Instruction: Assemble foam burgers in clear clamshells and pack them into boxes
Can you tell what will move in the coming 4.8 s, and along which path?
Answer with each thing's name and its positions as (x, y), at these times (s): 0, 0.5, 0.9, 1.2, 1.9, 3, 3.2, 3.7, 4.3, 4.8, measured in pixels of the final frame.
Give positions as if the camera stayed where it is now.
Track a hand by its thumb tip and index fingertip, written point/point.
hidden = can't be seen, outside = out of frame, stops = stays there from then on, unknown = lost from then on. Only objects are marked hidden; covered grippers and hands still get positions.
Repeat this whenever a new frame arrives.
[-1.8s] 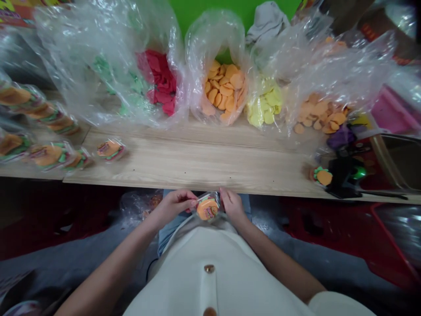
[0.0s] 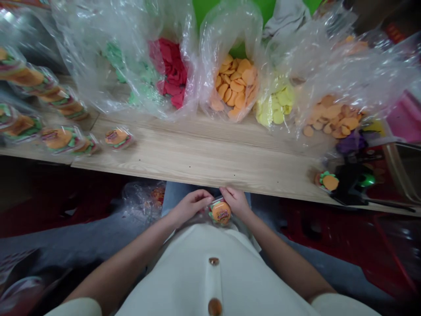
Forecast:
foam burger in clear clamshell: (220, 212) (221, 194) (222, 181) (211, 192) (219, 194) (211, 198) (211, 199) (206, 204) (213, 221) (218, 210)
left hand: (214, 201)/(213, 203) (211, 186)/(212, 187) (208, 181)/(208, 182) (202, 185)/(200, 188) (210, 201)/(209, 186) (199, 196)/(196, 192) (198, 197)/(196, 189) (200, 193)/(203, 191) (210, 215)/(209, 214) (216, 208)/(219, 194)
right hand: (221, 188)/(225, 200) (232, 174)/(231, 185) (240, 165)/(236, 177) (227, 180)/(225, 192) (231, 176)/(226, 186) (229, 207)/(229, 212) (228, 210)/(229, 216) (229, 197)/(229, 193) (220, 215)/(216, 215) (220, 198)/(218, 198)

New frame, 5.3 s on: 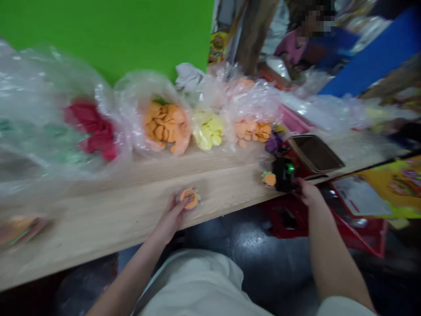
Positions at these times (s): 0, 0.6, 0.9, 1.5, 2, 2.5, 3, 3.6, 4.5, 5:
foam burger in clear clamshell: (189, 198) (192, 198) (190, 197) (179, 196) (188, 195) (188, 197) (169, 198) (167, 199) (168, 200) (153, 188)
left hand: (189, 200)/(187, 191) (192, 201)/(188, 192) (190, 198)/(188, 191) (177, 196)/(177, 188) (187, 197)/(185, 191) (184, 196)/(186, 188) (166, 199)/(164, 192) (164, 201)/(162, 195) (164, 201)/(163, 195) (148, 191)/(147, 185)
right hand: (298, 175)/(295, 178) (295, 188)/(297, 192) (292, 188)/(291, 192) (286, 190)/(285, 194) (286, 190)/(286, 194) (210, 211)/(210, 216) (181, 211)/(186, 216) (179, 216)/(182, 220) (181, 217)/(183, 216) (187, 206)/(188, 207)

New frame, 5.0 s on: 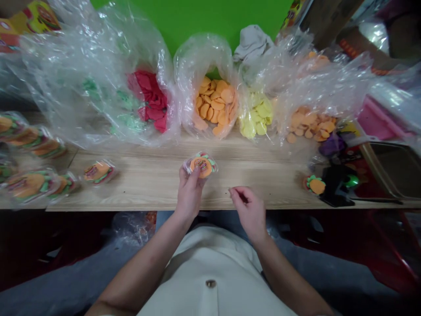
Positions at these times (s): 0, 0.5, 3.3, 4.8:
foam burger in clear clamshell: (202, 167) (204, 172) hidden (93, 141)
foam burger in clear clamshell: (316, 185) (316, 185) (305, 179) (221, 176)
left hand: (199, 168)/(196, 163) (202, 173)/(200, 167) (194, 170)/(196, 161) (218, 182)/(220, 183)
right hand: (230, 192)/(228, 193) (209, 186)/(207, 190) (308, 177)/(324, 174) (229, 189)/(227, 171)

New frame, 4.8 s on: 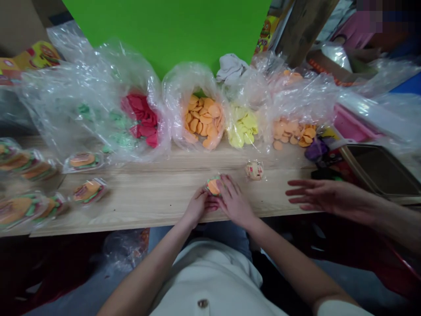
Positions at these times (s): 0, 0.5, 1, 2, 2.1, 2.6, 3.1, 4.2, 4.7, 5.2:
foam burger in clear clamshell: (213, 186) (214, 185) (222, 203) (213, 205) (209, 196) (210, 206) (209, 244) (206, 251) (216, 262) (213, 252)
left hand: (209, 193)/(211, 194) (207, 182)/(205, 185) (213, 198)/(208, 201) (217, 211)/(206, 193) (214, 203)/(201, 188) (208, 206)/(205, 198) (207, 222)/(204, 230) (194, 249)/(193, 244) (208, 254)/(211, 254) (215, 261)/(214, 240)
right hand: (220, 199)/(216, 181) (215, 201)/(214, 183) (216, 175)/(219, 189) (222, 180)/(222, 194) (225, 182)/(220, 193) (223, 189)/(222, 202) (216, 217)/(217, 232) (210, 227)/(216, 240) (229, 257)/(233, 264) (221, 235)/(225, 244)

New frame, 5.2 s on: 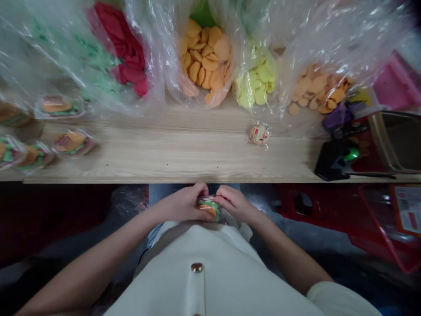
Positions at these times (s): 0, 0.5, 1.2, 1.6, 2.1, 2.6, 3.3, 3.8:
foam burger in clear clamshell: (209, 209) (216, 168) (222, 148) (223, 148) (214, 151) (205, 153) (207, 150) (166, 153)
left hand: (209, 217)/(210, 199) (215, 167)/(212, 160) (218, 143)/(221, 142) (216, 142)/(219, 141) (214, 146)/(216, 145) (206, 149)/(206, 146) (206, 147)/(198, 138) (172, 148)/(166, 146)
right hand: (217, 195)/(221, 203) (221, 181)/(214, 191) (346, 169)/(350, 168) unknown

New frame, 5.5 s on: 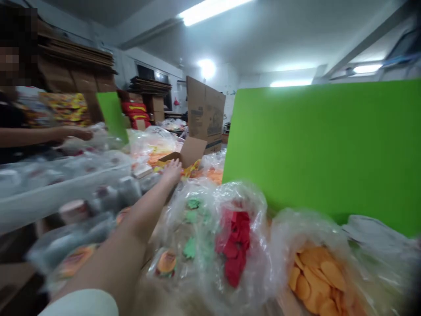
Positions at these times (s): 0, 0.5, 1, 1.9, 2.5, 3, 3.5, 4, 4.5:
foam burger in clear clamshell: (154, 308) (154, 308) outside outside outside outside stops
foam burger in clear clamshell: (106, 302) (106, 302) (106, 302) (106, 302) (106, 302) (106, 302) (106, 302) (105, 302) outside
foam burger in clear clamshell: (115, 310) (115, 310) (115, 310) (115, 310) (115, 310) (115, 310) outside outside (142, 313)
yellow printed cardboard box: (183, 160) (183, 191) outside hidden hidden hidden hidden hidden hidden

